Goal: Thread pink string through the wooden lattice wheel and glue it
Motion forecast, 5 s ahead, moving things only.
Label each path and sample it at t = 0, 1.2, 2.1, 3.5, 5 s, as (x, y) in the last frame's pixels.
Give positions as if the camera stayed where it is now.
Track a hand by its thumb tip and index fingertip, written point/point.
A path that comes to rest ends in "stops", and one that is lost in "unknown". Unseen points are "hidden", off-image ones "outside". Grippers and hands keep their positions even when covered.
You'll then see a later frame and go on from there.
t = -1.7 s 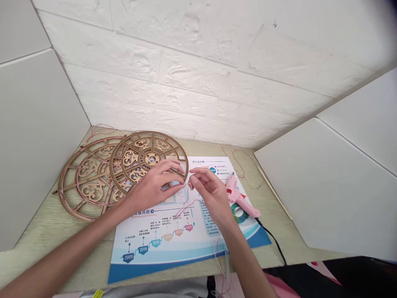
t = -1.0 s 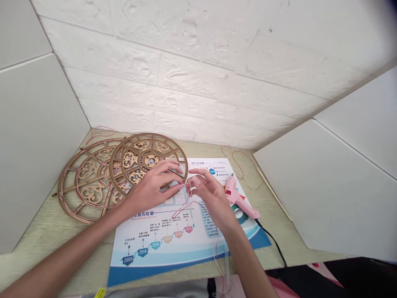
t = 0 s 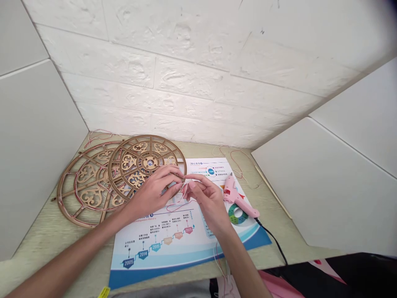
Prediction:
right hand: (189, 182)/(185, 178) (186, 183)/(185, 187) (191, 181)/(186, 191) (188, 178)/(184, 193) (183, 183)/(180, 194)

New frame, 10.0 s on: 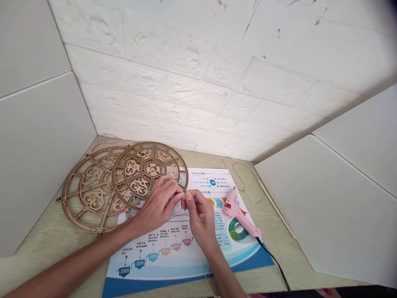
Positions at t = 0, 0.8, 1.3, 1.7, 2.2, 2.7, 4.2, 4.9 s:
pink string: (182, 215) (183, 218) (181, 218) (182, 218) (181, 217) (180, 218) (174, 224) (172, 225)
left hand: (182, 193)/(181, 204) (179, 192)/(180, 202) (180, 193)/(181, 202) (182, 193)/(181, 203) (181, 192)/(180, 202) (183, 193)/(180, 201) (185, 187)/(181, 195) (183, 194)/(187, 197)
right hand: (188, 193)/(185, 206) (186, 190)/(182, 200) (186, 192)/(184, 201) (187, 192)/(185, 201) (187, 189)/(183, 200) (187, 190)/(185, 199) (185, 187)/(186, 196) (187, 188)/(189, 192)

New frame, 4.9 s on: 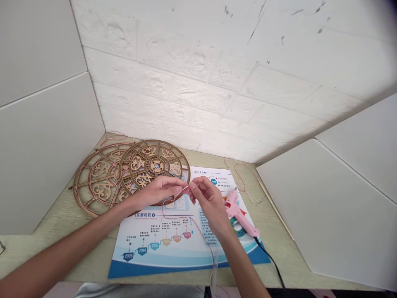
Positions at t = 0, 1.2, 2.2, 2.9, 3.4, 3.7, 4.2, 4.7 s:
pink string: (174, 215) (168, 214) (216, 217) (209, 211) (216, 221) (211, 222) (207, 220) (207, 217)
left hand: (186, 188)/(189, 191) (187, 193)/(185, 194) (189, 194)/(190, 189) (189, 195)/(194, 196) (188, 192)/(191, 196) (188, 191)/(190, 196) (185, 187)/(187, 192) (184, 185)/(186, 190)
right hand: (189, 182)/(191, 187) (187, 202)/(173, 198) (199, 180)/(202, 183) (195, 178)/(199, 177) (190, 188)/(189, 189) (188, 189)/(191, 193) (184, 187)/(186, 192) (183, 185)/(187, 189)

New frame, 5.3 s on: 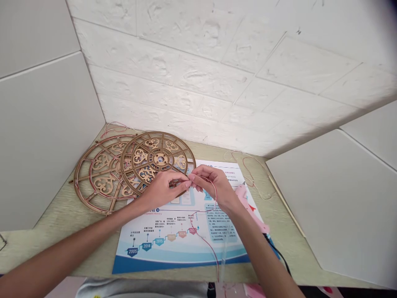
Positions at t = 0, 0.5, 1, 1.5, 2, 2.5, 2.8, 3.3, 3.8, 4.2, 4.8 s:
round wooden lattice wheel: (158, 160) (158, 158) (162, 147) (162, 139) (168, 140) (169, 140) (167, 140) (170, 142) (170, 144) (170, 145) (170, 149)
pink string: (209, 209) (204, 205) (202, 208) (215, 215) (211, 215) (200, 210) (195, 211) (195, 214) (190, 215) (196, 216) (200, 216)
left hand: (191, 183)/(192, 189) (193, 182)/(193, 186) (189, 175)/(193, 181) (189, 180)/(192, 185) (188, 179)/(193, 181) (188, 178)/(194, 178) (188, 177)/(191, 179) (187, 177)/(190, 181) (187, 179)/(188, 182) (191, 186)/(191, 183) (191, 185)/(192, 186)
right hand: (188, 176)/(191, 178) (192, 168)/(197, 178) (202, 162)/(203, 168) (204, 168)/(203, 171) (205, 169)/(203, 170) (203, 170)/(203, 171) (202, 170)/(202, 172) (200, 171)/(201, 174) (194, 178)/(200, 171) (198, 177)/(200, 164) (199, 179)/(207, 157)

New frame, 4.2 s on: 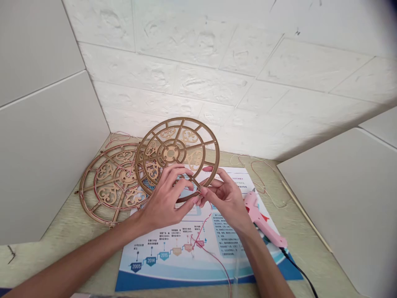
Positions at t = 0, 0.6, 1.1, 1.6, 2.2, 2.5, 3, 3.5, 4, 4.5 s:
round wooden lattice wheel: (172, 153) (172, 157) (172, 158) (171, 159) (172, 159) (171, 159) (170, 161) (171, 160) (173, 159) (181, 157)
pink string: (201, 229) (205, 229) (212, 232) (214, 233) (219, 238) (218, 237) (217, 238) (215, 234) (209, 226) (209, 226)
left hand: (195, 195)/(194, 192) (195, 195)/(196, 196) (196, 196)/(195, 197) (196, 196)/(195, 198) (198, 195)/(195, 198) (198, 194)/(195, 196) (196, 197)/(194, 200) (194, 196)/(195, 200) (196, 194)/(200, 195) (202, 200)/(204, 190)
right hand: (201, 187)/(203, 172) (203, 188)/(211, 164) (205, 191)/(211, 164) (205, 193)/(214, 163) (206, 192)/(215, 163) (206, 192)/(216, 165) (206, 193)/(213, 166) (203, 193)/(213, 166) (204, 192)/(213, 163) (208, 190)/(213, 162)

